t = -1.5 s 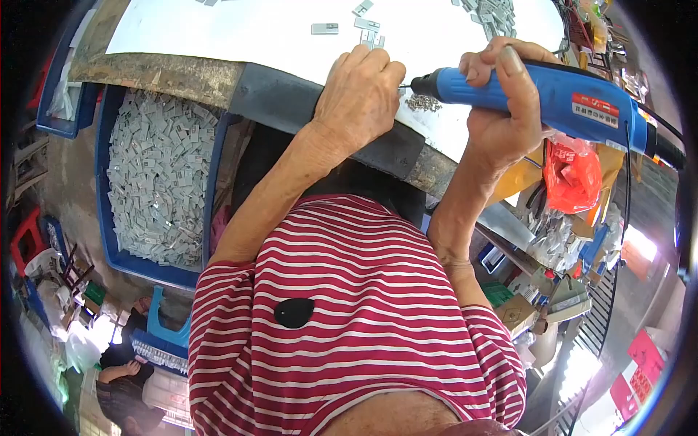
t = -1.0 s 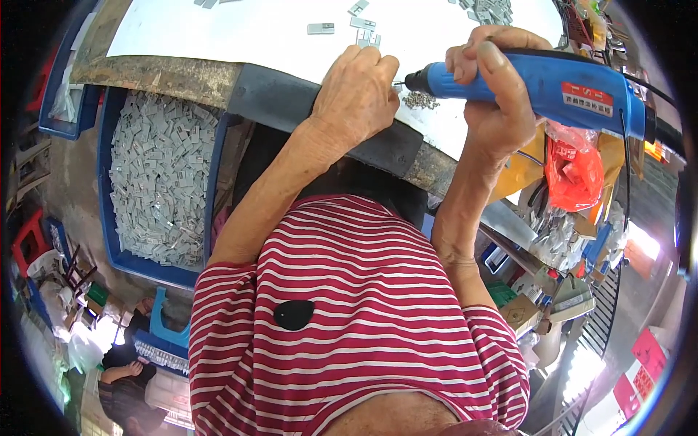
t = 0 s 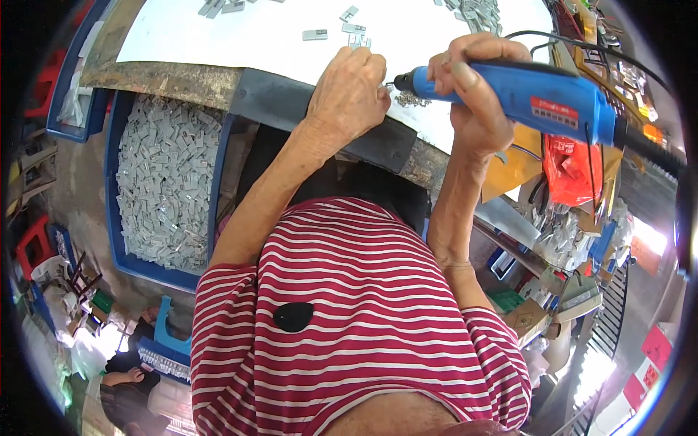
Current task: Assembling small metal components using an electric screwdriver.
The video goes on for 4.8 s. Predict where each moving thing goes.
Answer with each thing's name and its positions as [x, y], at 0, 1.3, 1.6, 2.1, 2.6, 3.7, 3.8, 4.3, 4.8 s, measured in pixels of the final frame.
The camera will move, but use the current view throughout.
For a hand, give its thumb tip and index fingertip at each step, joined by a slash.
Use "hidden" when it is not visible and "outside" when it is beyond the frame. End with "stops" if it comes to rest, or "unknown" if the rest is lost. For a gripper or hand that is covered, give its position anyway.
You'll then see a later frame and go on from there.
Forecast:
blue electric screwdriver: [518, 95] [541, 152] [540, 153] [540, 148] [549, 153] [514, 113] [516, 120] stops
small hand screwdriver with grey wrapped handle: hidden hidden hidden hidden [474, 130] [474, 130] [474, 130] [474, 126] [420, 123]
small grey metal plate: [387, 89] [378, 83] [378, 83] [381, 82] [380, 82] [379, 77] [375, 71] [383, 71] [377, 68]
left hand: [380, 89]/[375, 81] [379, 87]/[375, 73] [378, 88]/[375, 73] [383, 85]/[380, 76] [381, 88]/[380, 81] [380, 82]/[378, 77] [379, 77]/[377, 72] [383, 77]/[387, 71] [377, 76]/[379, 68]
right hand: [459, 68]/[468, 54] [525, 136]/[544, 111] [526, 134]/[542, 112] [529, 132]/[524, 118] [545, 141]/[527, 134] [499, 114]/[515, 104] [479, 122]/[491, 113] [466, 133]/[477, 123] [415, 129]/[417, 119]

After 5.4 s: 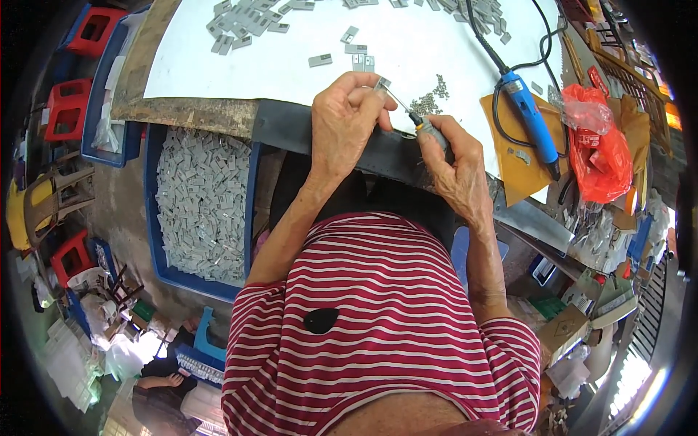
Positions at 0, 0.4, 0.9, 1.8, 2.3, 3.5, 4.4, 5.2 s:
blue electric screwdriver: [530, 118] [530, 118] [530, 118] [530, 118] [530, 118] [559, 113] [562, 111] [557, 98]
small hand screwdriver with grey wrapped handle: [429, 133] [427, 135] [414, 132] [429, 150] [495, 133] [491, 139] stops
small grey metal plate: [381, 85] [376, 87] [381, 85] [386, 89] [365, 79] hidden hidden hidden
left hand: [380, 95]/[384, 84] [381, 93]/[378, 81] [379, 94]/[381, 90] [383, 93]/[384, 90] [360, 82]/[363, 76] [228, 137]/[229, 126] [373, 81]/[370, 64] [373, 86]/[375, 68]
right hand: [426, 136]/[426, 128] [420, 145]/[428, 121] [410, 151]/[409, 113] [428, 135]/[415, 118] [483, 132]/[493, 113] [549, 129]/[559, 109] [535, 114]/[549, 67] [530, 65]/[545, 57]

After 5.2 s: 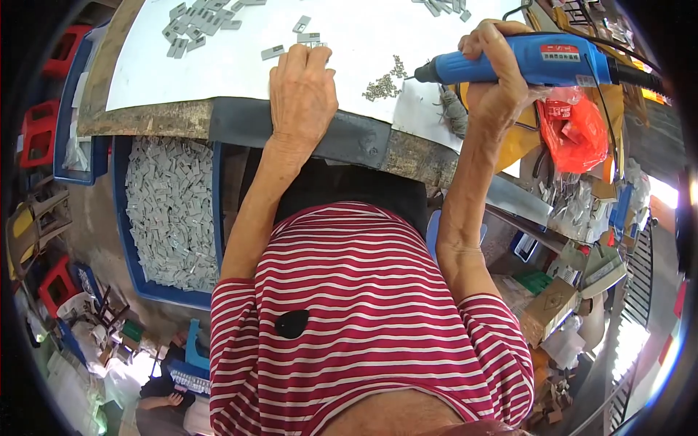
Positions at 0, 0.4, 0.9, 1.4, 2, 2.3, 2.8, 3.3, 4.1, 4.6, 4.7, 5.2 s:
blue electric screwdriver: [518, 62] [521, 79] [520, 77] [527, 85] [528, 91] [524, 90] [510, 108] [531, 115] [532, 123] [524, 117] stops
small grey metal plate: [322, 51] [322, 51] [322, 51] [322, 51] [322, 51] [322, 51] [322, 51] [322, 51] [337, 61] [341, 74] [341, 77] [347, 78]
small grey metal plate: [312, 52] [312, 52] [312, 52] [312, 52] [312, 52] [312, 52] [312, 52] [319, 52] [329, 53] stops
left hand: [328, 73]/[328, 56] [372, 91]/[375, 74] [371, 84]/[371, 75] [344, 63]/[365, 66] [351, 67]/[370, 70] [350, 68]/[368, 73] [345, 67]/[368, 71] [327, 60]/[316, 51] [334, 67]/[324, 46] [340, 75]/[344, 62] [340, 77]/[344, 65] [341, 82]/[341, 72]
right hand: [487, 32]/[503, 24] [511, 50]/[523, 36] [534, 56]/[535, 40] [557, 69]/[561, 43] [557, 73]/[563, 50] [551, 72]/[561, 49] [530, 87]/[557, 60] [558, 108]/[577, 80] [545, 110]/[563, 88] [537, 106]/[550, 76] [535, 103]/[547, 73] [528, 88]/[542, 65]

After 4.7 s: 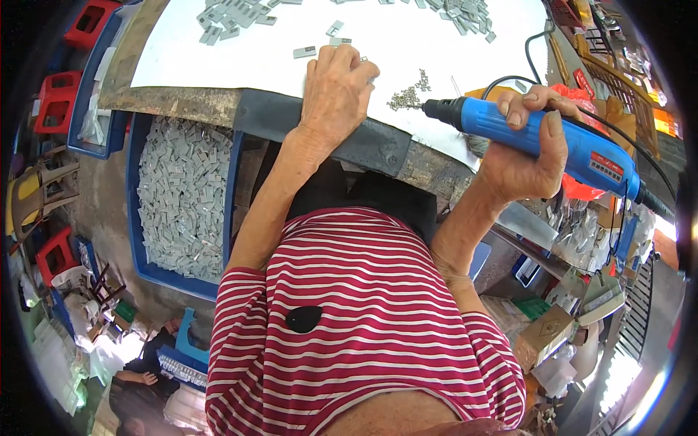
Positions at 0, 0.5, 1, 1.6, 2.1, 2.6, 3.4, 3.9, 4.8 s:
blue electric screwdriver: [540, 136] [539, 134] [502, 56] [467, 40] [472, 66] [468, 45] [473, 69] [466, 45] [502, 74]
small grey metal plate: [369, 84] [374, 86] [379, 92] stops
left hand: [368, 84]/[373, 73] [368, 90]/[369, 80] [374, 95]/[374, 85] stops
right hand: [551, 127]/[565, 100] [546, 112]/[561, 91] [464, 27]/[476, 13] [420, 20]/[434, 7] [424, 45]/[437, 23] [425, 46]/[427, 18] [410, 48]/[426, 27] [407, 37]/[412, 25] [453, 68]/[455, 30]

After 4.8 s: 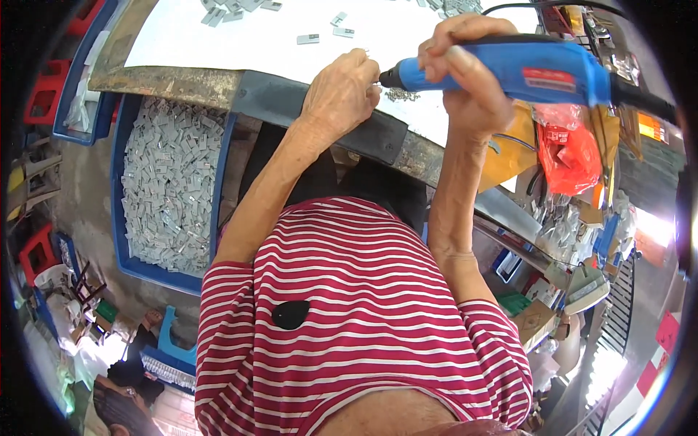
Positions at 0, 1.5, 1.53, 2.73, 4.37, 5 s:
blue electric screwdriver: [504, 69] [530, 119] [538, 123] [528, 120] [501, 67] [468, 38]
small grey metal plate: [361, 53] [361, 53] [361, 53] [361, 53] [360, 71] [363, 72]
left hand: [372, 87]/[370, 76] [312, 99]/[316, 86] [339, 101]/[343, 87] [397, 99]/[392, 90] [355, 73]/[352, 65] [356, 73]/[356, 67]
right hand: [459, 60]/[464, 28] [528, 99]/[535, 80] [529, 99]/[534, 80] [532, 102]/[537, 80] [476, 35]/[478, 27] [432, 14]/[429, 1]

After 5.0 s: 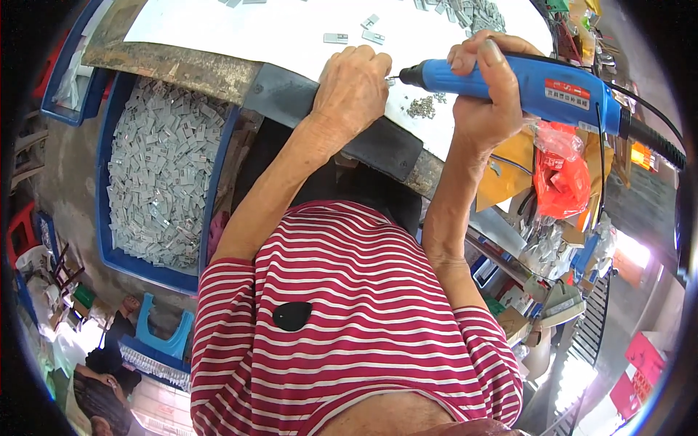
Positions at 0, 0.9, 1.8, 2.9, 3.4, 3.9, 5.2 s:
blue electric screwdriver: [518, 84] [511, 80] [503, 66] [540, 137] [530, 135] [527, 137] [530, 147]
small grey metal plate: [388, 82] [388, 80] [387, 81] [392, 84] [336, 62] hidden hidden
left hand: [379, 80]/[381, 75] [379, 81]/[379, 73] [379, 83]/[378, 76] [379, 84]/[377, 74] [319, 71]/[311, 60] [244, 105]/[239, 95] [390, 105]/[385, 99]
right hand: [491, 50]/[488, 35] [468, 53]/[480, 34] [450, 43]/[467, 28] [515, 107]/[534, 96] [506, 106]/[521, 90] [528, 118]/[537, 96] [546, 142]/[557, 117]

